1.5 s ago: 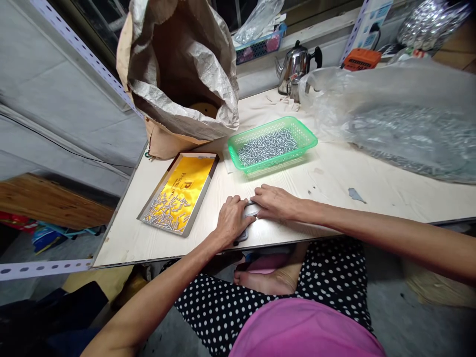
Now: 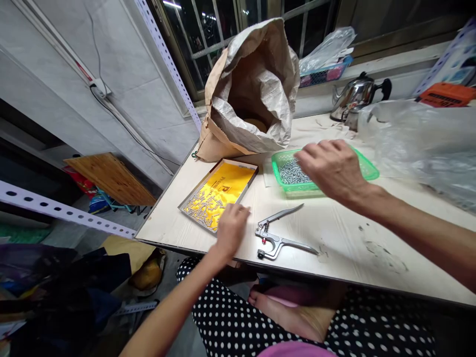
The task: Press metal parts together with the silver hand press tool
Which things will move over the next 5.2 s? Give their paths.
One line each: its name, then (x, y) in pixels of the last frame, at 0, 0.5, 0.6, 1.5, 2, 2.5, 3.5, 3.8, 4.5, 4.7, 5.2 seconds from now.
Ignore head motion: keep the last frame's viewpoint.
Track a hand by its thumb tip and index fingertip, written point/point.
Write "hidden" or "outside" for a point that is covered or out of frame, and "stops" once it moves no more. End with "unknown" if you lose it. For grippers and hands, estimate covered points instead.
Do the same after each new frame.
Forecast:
silver hand press pliers: (279, 236) (281, 232) (283, 231) (271, 239) (271, 237) (277, 231) (276, 233) (276, 234) (275, 236) (278, 236) (290, 236)
left hand: (250, 216)/(252, 213) (226, 206)/(227, 211) (225, 207)/(225, 211) (221, 201)/(216, 201) (247, 231)/(242, 229) (275, 246)/(265, 250) (276, 254)/(267, 254) (273, 255)/(266, 255) (272, 253)/(265, 256) (270, 244)/(263, 239) (294, 245)/(289, 222)
right hand: (301, 164)/(294, 162) (291, 243)/(289, 240) (291, 239)/(288, 237) (215, 193)/(213, 199) (264, 224)/(260, 219) (296, 244)/(292, 242) (296, 246)/(296, 243) (296, 253)/(289, 215) (293, 245)/(291, 220) (294, 243)/(295, 226) (301, 243)/(296, 227)

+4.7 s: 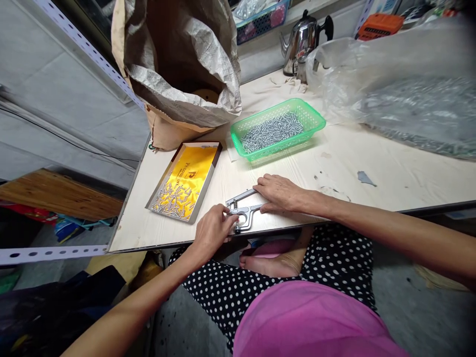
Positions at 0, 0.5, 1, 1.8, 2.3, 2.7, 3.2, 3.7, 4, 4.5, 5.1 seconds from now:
silver hand press pliers: (245, 208) (256, 204) (255, 205) (240, 207) (239, 201) (238, 206) (242, 200) (242, 200) (243, 201) (242, 203) (243, 207)
left hand: (238, 218)/(233, 214) (260, 211)/(254, 192) (259, 202)/(253, 199) (287, 223)/(279, 206) (285, 226)/(279, 205) (190, 191)/(193, 190) (185, 188)/(188, 193) (233, 211)/(229, 218) (236, 212)/(229, 222) (239, 221)/(226, 225) (242, 226)/(225, 229)
right hand: (261, 210)/(259, 194) (266, 207)/(261, 195) (263, 196)/(263, 195) (241, 197)/(242, 197) (216, 216)/(217, 219) (245, 140)/(239, 134) (254, 209)/(247, 204) (255, 207)/(252, 206) (256, 207)/(252, 206) (256, 209)/(253, 210) (254, 217)/(247, 191)

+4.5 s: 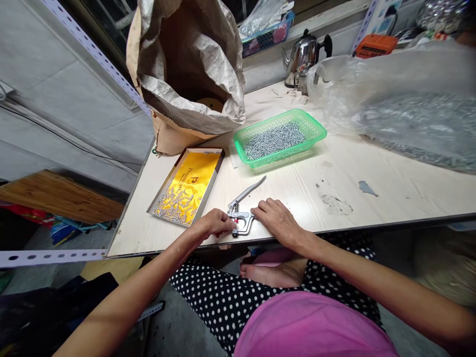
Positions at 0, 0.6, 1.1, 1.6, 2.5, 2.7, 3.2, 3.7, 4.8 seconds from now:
silver hand press pliers: (245, 209) (246, 214) (246, 214) (255, 212) (246, 206) (242, 216) (242, 206) (252, 203) (254, 205)
left hand: (242, 228)/(228, 231) (244, 232)/(228, 236) (245, 231)/(228, 236) (256, 222)/(253, 199) (267, 225)/(261, 203) (291, 244)/(280, 217) (293, 247)/(280, 220) (314, 239)/(296, 203) (199, 200)/(202, 204)
right hand: (258, 216)/(255, 217) (256, 224)/(250, 198) (258, 221)/(254, 196) (267, 223)/(256, 196) (260, 201)/(258, 192) (258, 188)/(260, 188) (228, 230)/(231, 231) (231, 212)/(229, 215) (257, 193)/(259, 197)

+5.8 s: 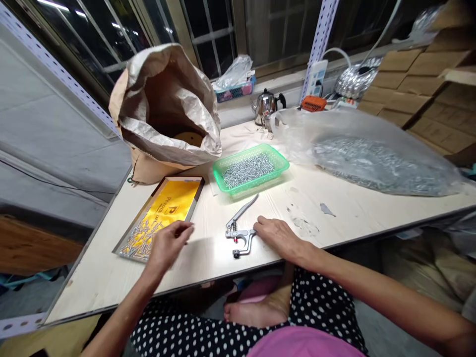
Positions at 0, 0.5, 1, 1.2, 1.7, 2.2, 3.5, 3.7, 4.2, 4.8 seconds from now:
silver hand press pliers: (242, 227) (241, 227) (241, 227) (241, 230) (242, 237) (242, 237) (249, 242) (250, 241) (237, 239) (240, 233)
left hand: (194, 230)/(193, 230) (240, 240)/(232, 250) (239, 246)/(234, 252) (243, 251)/(236, 257) (249, 257)/(238, 266) (249, 257)/(239, 264) (260, 234)/(251, 230) (258, 233)/(250, 229) (284, 265)/(274, 240) (287, 272)/(277, 244)
right hand: (263, 232)/(259, 236) (260, 232)/(257, 234) (261, 232)/(258, 235) (261, 235)/(258, 237) (259, 246)/(244, 216) (259, 241)/(251, 218) (257, 229)/(260, 229) (256, 230)/(260, 228) (254, 215)/(254, 215) (223, 260)/(229, 261)

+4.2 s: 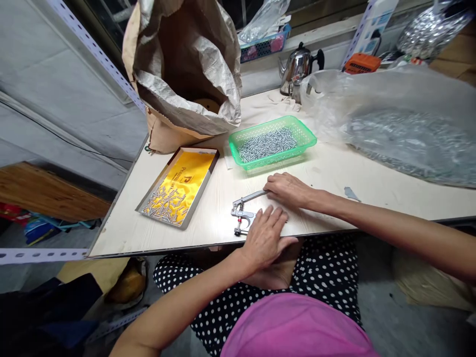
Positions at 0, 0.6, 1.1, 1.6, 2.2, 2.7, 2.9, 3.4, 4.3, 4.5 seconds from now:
silver hand press pliers: (249, 210) (252, 205) (244, 215) (241, 217) (228, 213) (228, 213) (228, 213) (228, 213) (250, 206) (251, 206)
left hand: (295, 239)/(287, 215) (297, 245)/(290, 219) (237, 210)/(237, 199) (182, 199)/(183, 205) (181, 196)/(179, 197) (178, 204)/(173, 200) (173, 199)/(171, 198) (203, 204)/(202, 204) (244, 222)/(236, 226) (244, 223)/(237, 230)
right hand: (269, 190)/(268, 190) (234, 227)/(240, 228) (238, 142)/(235, 137) (250, 198)/(240, 191) (168, 194)/(172, 194) (167, 193)/(173, 200) (170, 188)/(172, 195) (195, 198)/(196, 203) (265, 220)/(260, 211) (266, 219)/(260, 212)

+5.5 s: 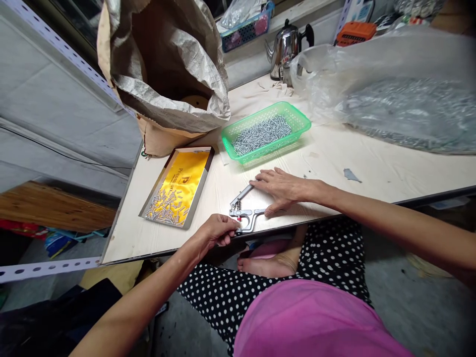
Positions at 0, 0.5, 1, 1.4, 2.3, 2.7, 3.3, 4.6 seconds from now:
silver hand press pliers: (245, 207) (245, 210) (258, 208) (260, 206) (243, 202) (238, 211) (241, 201) (236, 206)
left hand: (245, 225)/(236, 231) (243, 224)/(234, 233) (260, 217)/(260, 198) (265, 213)/(260, 197) (269, 220)/(262, 200) (289, 235)/(278, 209) (284, 233)/(276, 210) (171, 198)/(177, 199)
right hand: (264, 215)/(250, 185) (264, 212)/(251, 193) (268, 215)/(254, 189) (272, 210)/(269, 196) (261, 192)/(259, 187) (244, 190)/(243, 189) (229, 226)/(233, 225) (226, 151)/(226, 154)

